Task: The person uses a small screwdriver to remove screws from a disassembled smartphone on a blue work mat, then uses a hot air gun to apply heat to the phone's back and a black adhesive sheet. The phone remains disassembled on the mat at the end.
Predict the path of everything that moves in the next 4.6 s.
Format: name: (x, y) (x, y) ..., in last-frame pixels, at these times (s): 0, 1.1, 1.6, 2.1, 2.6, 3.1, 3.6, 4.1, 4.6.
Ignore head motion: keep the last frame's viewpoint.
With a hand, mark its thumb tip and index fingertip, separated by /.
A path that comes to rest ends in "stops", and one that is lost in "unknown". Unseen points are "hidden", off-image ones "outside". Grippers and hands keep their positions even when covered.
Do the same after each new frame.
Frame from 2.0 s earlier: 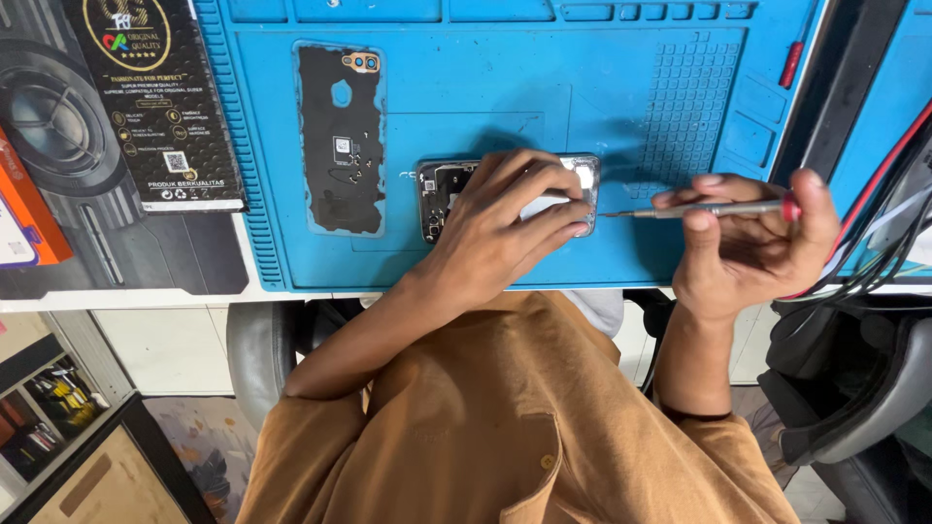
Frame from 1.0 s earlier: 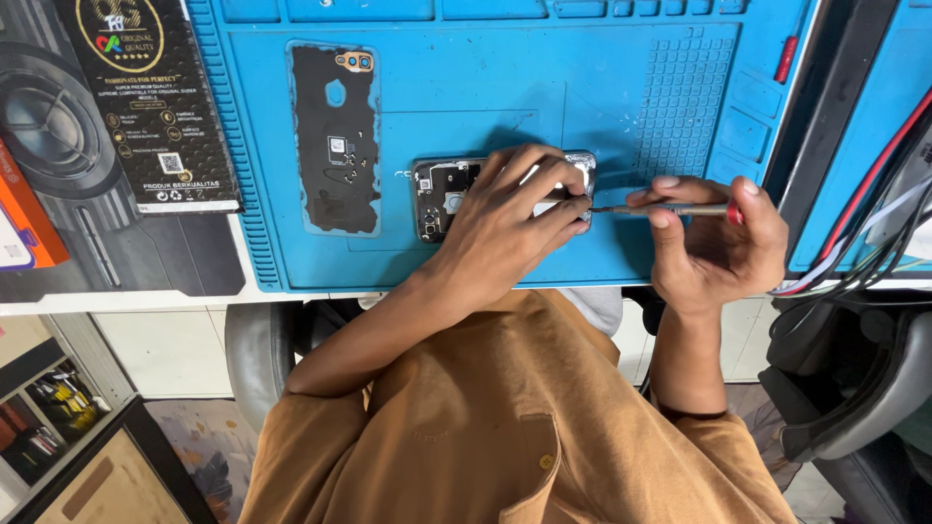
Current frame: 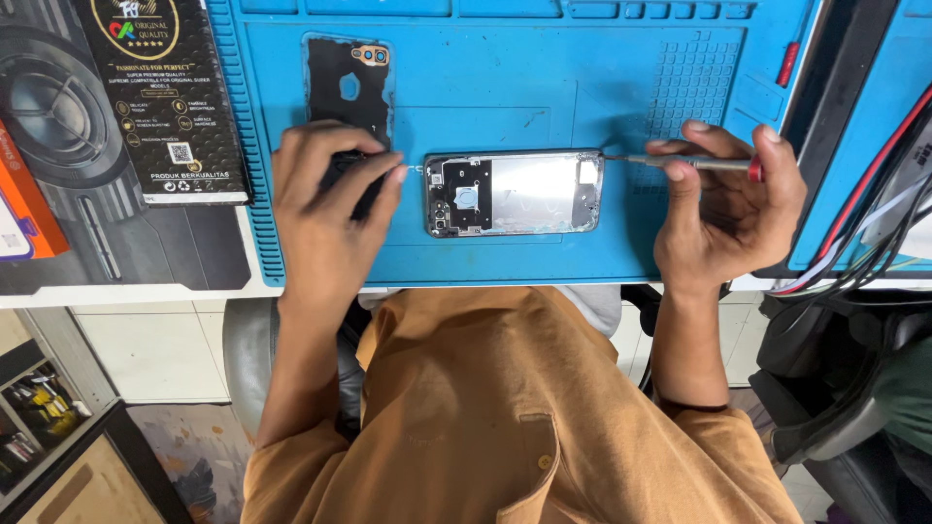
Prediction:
small silver screwdriver with red cap: (687, 162) (642, 141) (644, 154) (651, 154) (653, 156) (651, 157) (683, 139) (666, 143) (689, 108)
left hand: (401, 172)/(394, 158) (404, 206)/(406, 174) (504, 199)/(508, 175) (589, 195)/(589, 157) (593, 194)/(593, 154) (591, 190)/(588, 152) (595, 187)/(596, 151) (595, 182)/(597, 150) (590, 174)/(594, 156)
right hand: (677, 160)/(764, 130) (628, 117)/(655, 88) (635, 156)/(674, 108) (647, 152)/(678, 108) (662, 146)/(686, 101) (668, 142)/(680, 100) (650, 133)/(744, 68) (628, 137)/(707, 86) (681, 90)/(757, 42)

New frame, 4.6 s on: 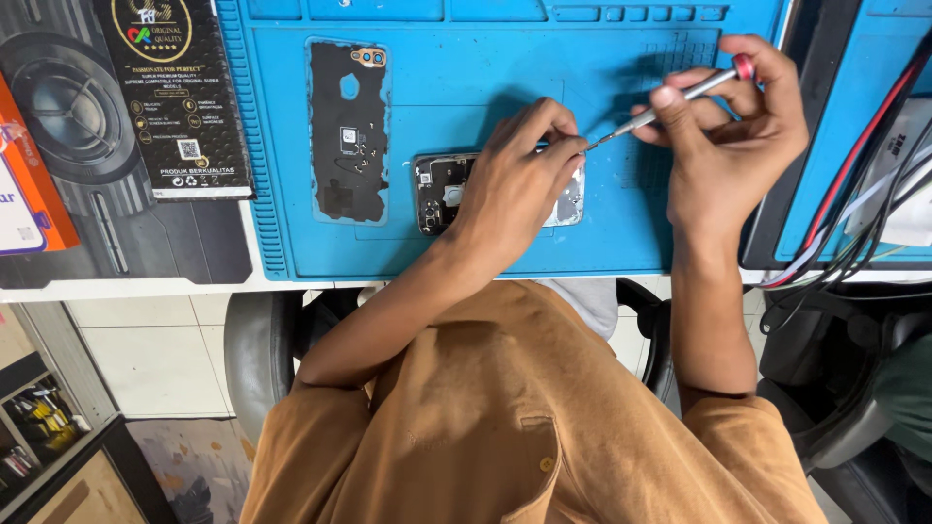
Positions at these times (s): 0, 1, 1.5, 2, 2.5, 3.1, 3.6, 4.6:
small silver screwdriver with red cap: (670, 103) (712, 121) (707, 122) (691, 127) (688, 126) (691, 124) (696, 123) (699, 128)
left hand: (578, 167)/(582, 150) (571, 156)/(578, 135) (580, 145)/(579, 127) (578, 157)/(572, 153) (572, 159)/(571, 149) (568, 150)/(552, 145) (585, 154)/(582, 154) (581, 162)/(586, 138)
right hand: (662, 87)/(730, 41) (711, 96)/(786, 51) (700, 104)/(774, 59) (675, 107)/(752, 71) (675, 111)/(750, 70) (676, 104)/(752, 68) (684, 109)/(755, 68) (686, 105)/(758, 69)

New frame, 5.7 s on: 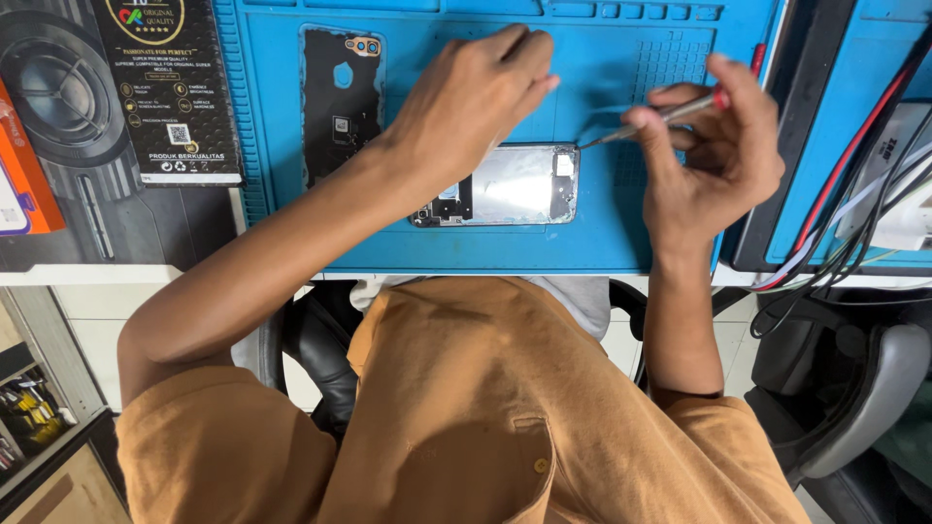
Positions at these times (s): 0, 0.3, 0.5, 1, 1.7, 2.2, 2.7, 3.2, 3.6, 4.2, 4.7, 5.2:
small silver screwdriver with red cap: (657, 119) (617, 156) (618, 152) (629, 148) (674, 145) (669, 125) (672, 133) (687, 168) (666, 203) (676, 184) (654, 196) (678, 186)
left hand: (549, 84)/(526, 70) (503, 63)/(504, 31) (506, 69)/(485, 73) (524, 134)/(533, 110) (538, 170)/(572, 150) (553, 142)/(575, 129) (573, 169)/(585, 162) (463, 134)/(480, 119) (363, 147)/(362, 137) (359, 157)/(362, 130) (385, 154)/(392, 129) (534, 230)/(533, 170)
right hand: (634, 101)/(715, 56) (583, 172)/(631, 126) (622, 152)/(636, 111) (637, 141)/(659, 91) (660, 135)/(750, 89) (667, 102)/(734, 63) (689, 101)/(735, 63) (704, 140)/(773, 101) (670, 186)/(740, 162) (689, 178)/(759, 161) (655, 197)/(697, 173) (694, 189)/(745, 151)

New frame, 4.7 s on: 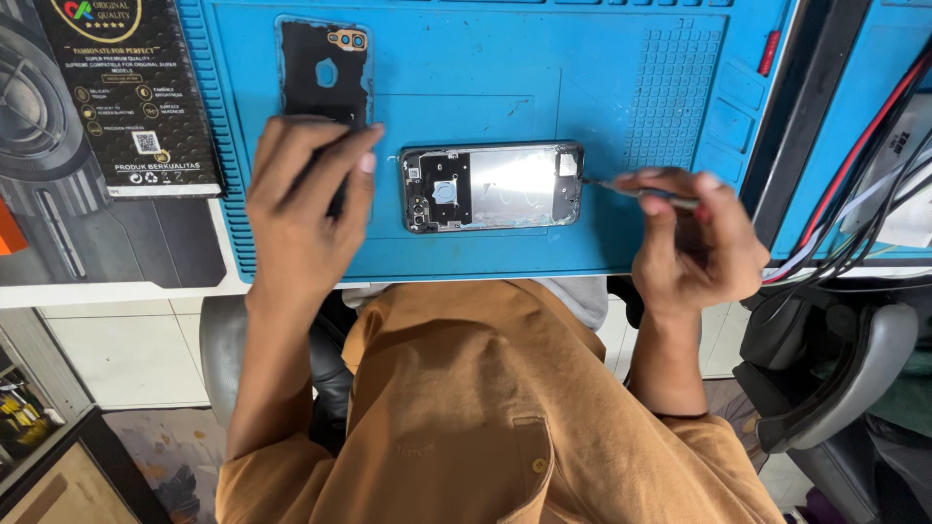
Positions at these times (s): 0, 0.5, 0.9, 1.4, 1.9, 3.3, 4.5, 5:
small silver screwdriver with red cap: (650, 195) (673, 182) (711, 169) (654, 201) (649, 206) (610, 229) (619, 234) (622, 236)
left hand: (366, 155)/(372, 130) (525, 229)/(522, 167) (562, 238)/(570, 171) (560, 235)/(569, 151) (555, 235)/(565, 153) (557, 230)/(565, 150) (560, 234)/(567, 159) (563, 232)/(566, 158)
right hand: (650, 195)/(694, 171) (690, 185)/(743, 146) (731, 170)/(810, 141) (669, 194)/(731, 159) (654, 204)/(714, 168) (639, 216)/(640, 192) (595, 244)/(644, 219) (638, 238)/(653, 210)

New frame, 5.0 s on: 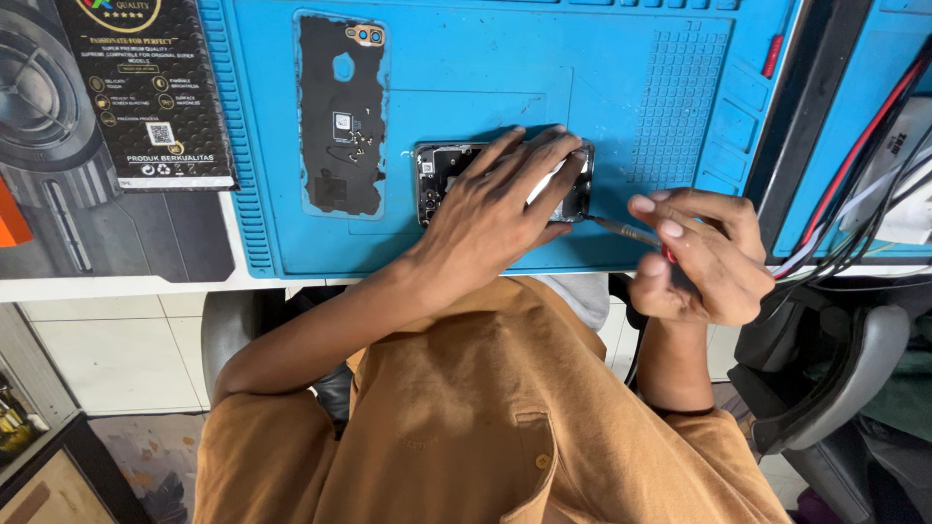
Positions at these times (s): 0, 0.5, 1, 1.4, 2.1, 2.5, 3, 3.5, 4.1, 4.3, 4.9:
small silver screwdriver with red cap: (632, 234) (639, 230) (646, 218) (664, 198) (655, 188) (652, 197) (661, 204) (646, 215) (637, 226) (628, 231) (617, 234)
left hand: (568, 232)/(573, 158) (568, 232)/(573, 160) (567, 234)/(574, 158) (565, 233)/(576, 158) (569, 238)/(580, 168) (576, 237)/(578, 227) (427, 127)/(449, 113) (347, 137)/(342, 135) (339, 148)/(340, 135) (346, 156)/(348, 141) (342, 150)/(345, 134)
right hand: (648, 237)/(663, 209) (658, 225)/(685, 201) (631, 213)/(698, 181) (666, 196)/(733, 161) (671, 174)/(716, 143) (671, 188)/(713, 160) (662, 200)/(728, 178) (642, 212)/(707, 192) (636, 226)/(689, 211) (627, 231)/(674, 221) (618, 225)/(658, 227)

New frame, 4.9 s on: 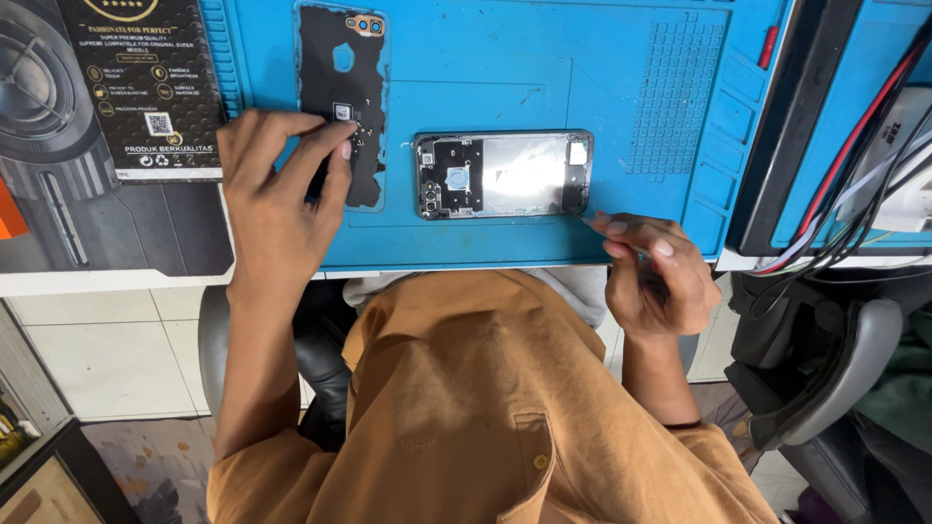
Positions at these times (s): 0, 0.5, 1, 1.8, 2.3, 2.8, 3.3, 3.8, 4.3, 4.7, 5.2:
small silver screwdriver with red cap: (617, 237) (612, 239) (608, 237) (608, 238) (594, 229) (588, 229) (600, 233) (606, 223) (609, 224) (600, 237) (596, 240)
left hand: (340, 150)/(345, 134) (341, 145)/(346, 131) (340, 146)/(347, 133) (340, 145)/(347, 131) (341, 143)/(348, 130) (348, 144)/(350, 134) (388, 143)/(391, 133) (546, 235)/(553, 131) (538, 231)/(555, 144) stops
right hand: (618, 228)/(659, 230) (600, 238)/(651, 246) (615, 230)/(633, 237) (595, 228)/(619, 236) (606, 236)/(598, 231) (588, 227)/(588, 234) (599, 237)/(604, 232) (619, 213)/(624, 204) (624, 210)/(640, 195) (609, 234)/(621, 222) (627, 246)/(620, 237)

